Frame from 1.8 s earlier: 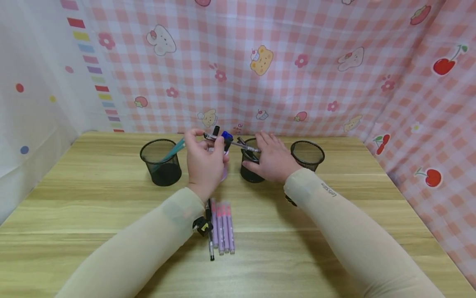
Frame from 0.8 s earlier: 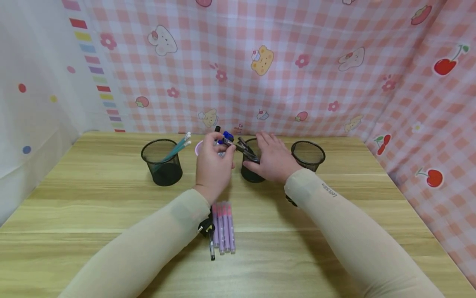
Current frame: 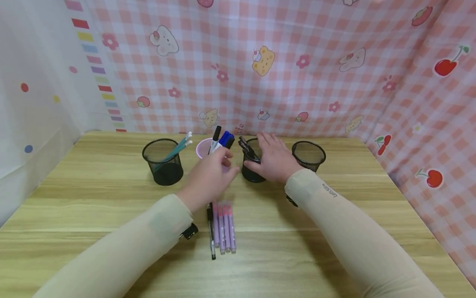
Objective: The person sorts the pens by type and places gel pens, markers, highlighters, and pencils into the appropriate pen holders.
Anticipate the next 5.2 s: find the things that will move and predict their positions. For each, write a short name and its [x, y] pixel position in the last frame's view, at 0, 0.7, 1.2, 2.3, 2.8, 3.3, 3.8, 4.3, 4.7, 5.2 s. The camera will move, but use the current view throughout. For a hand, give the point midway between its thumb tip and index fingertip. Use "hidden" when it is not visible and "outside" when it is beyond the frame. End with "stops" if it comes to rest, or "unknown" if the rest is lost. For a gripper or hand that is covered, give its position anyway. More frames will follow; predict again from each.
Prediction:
black gel pen: [211, 231] [211, 231] [211, 231] [209, 229] [208, 228] [202, 231] [197, 232] [195, 231] [196, 227] [197, 225]
left hand: [235, 161] [211, 191] [210, 204] [207, 209] [208, 202] [208, 203] [204, 203] [205, 204] [207, 201] [210, 199]

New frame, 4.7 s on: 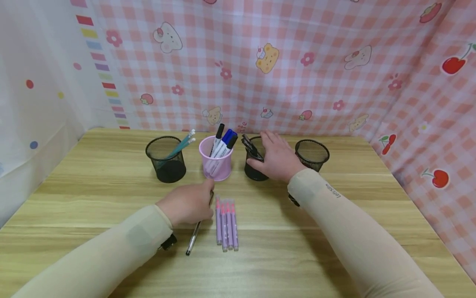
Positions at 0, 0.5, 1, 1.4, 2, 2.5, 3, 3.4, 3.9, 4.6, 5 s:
black gel pen: [199, 224] [200, 222] [203, 219] [209, 213] [224, 188] [235, 163] [236, 144] [238, 140] [238, 139] [244, 146] [252, 151]
left hand: [210, 199] [212, 197] [214, 192] [219, 185] [226, 161] [226, 142] [221, 132] [221, 130] [225, 131] [234, 136] [239, 136]

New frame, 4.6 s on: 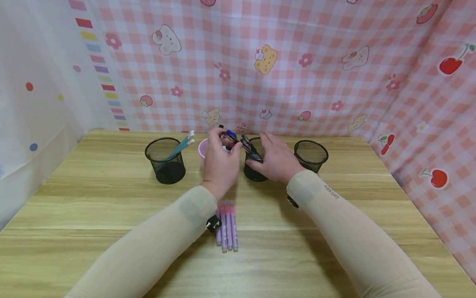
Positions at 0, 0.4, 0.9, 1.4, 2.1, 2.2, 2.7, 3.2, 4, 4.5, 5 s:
black gel pen: [243, 147] [251, 151] [253, 155] hidden hidden hidden hidden hidden hidden hidden hidden
left hand: [233, 137] [238, 137] [240, 140] [232, 154] [213, 191] [213, 192] [213, 195] [215, 195] [216, 200] [218, 203] [220, 203]

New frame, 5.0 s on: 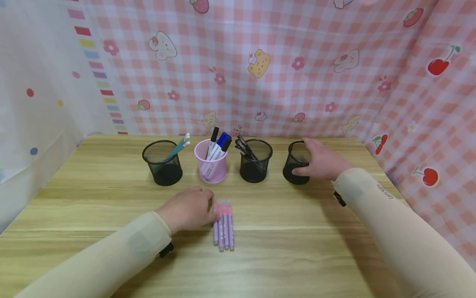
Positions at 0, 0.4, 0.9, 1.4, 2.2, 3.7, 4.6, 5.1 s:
purple highlighter with pink cap: [216, 223] [215, 223] [211, 224] [204, 224] [211, 207] [259, 143] [283, 141] [289, 148]
left hand: [216, 204] [216, 203] [215, 205] [207, 208] [216, 183] [245, 134] [271, 133] [279, 139]

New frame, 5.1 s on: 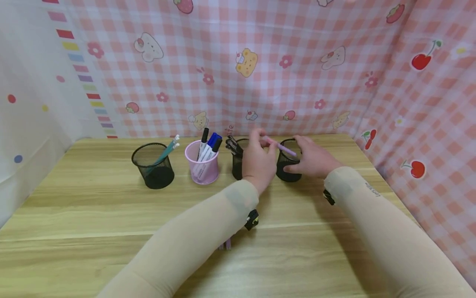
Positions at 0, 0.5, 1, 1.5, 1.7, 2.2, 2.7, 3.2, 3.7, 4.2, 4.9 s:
purple highlighter with pink cap: [279, 146] [285, 151] [292, 160] stops
purple highlighter with pink cap: [215, 238] [215, 238] [215, 238] [215, 238] [215, 238] [215, 238] [215, 238] [215, 224] [213, 224] [213, 223] [208, 220]
left hand: [269, 137] [274, 142] [277, 147] [282, 158] [279, 173] [228, 207] [206, 220] [215, 210] [217, 205] stops

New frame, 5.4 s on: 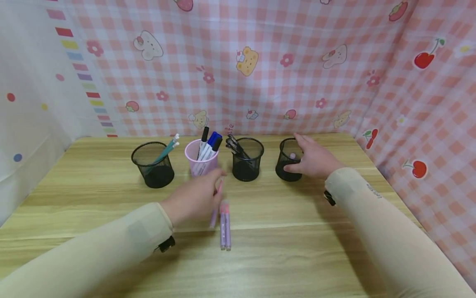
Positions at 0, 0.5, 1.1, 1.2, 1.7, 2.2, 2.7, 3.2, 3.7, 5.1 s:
purple highlighter with pink cap: [216, 204] [231, 186] [243, 172] [245, 170] [254, 156] [263, 145] [273, 142] [282, 145] [290, 156] [290, 156]
left hand: [226, 180] [234, 166] [239, 154] [240, 152] [243, 142] [250, 135] [262, 131] [270, 136] [272, 140] [230, 195]

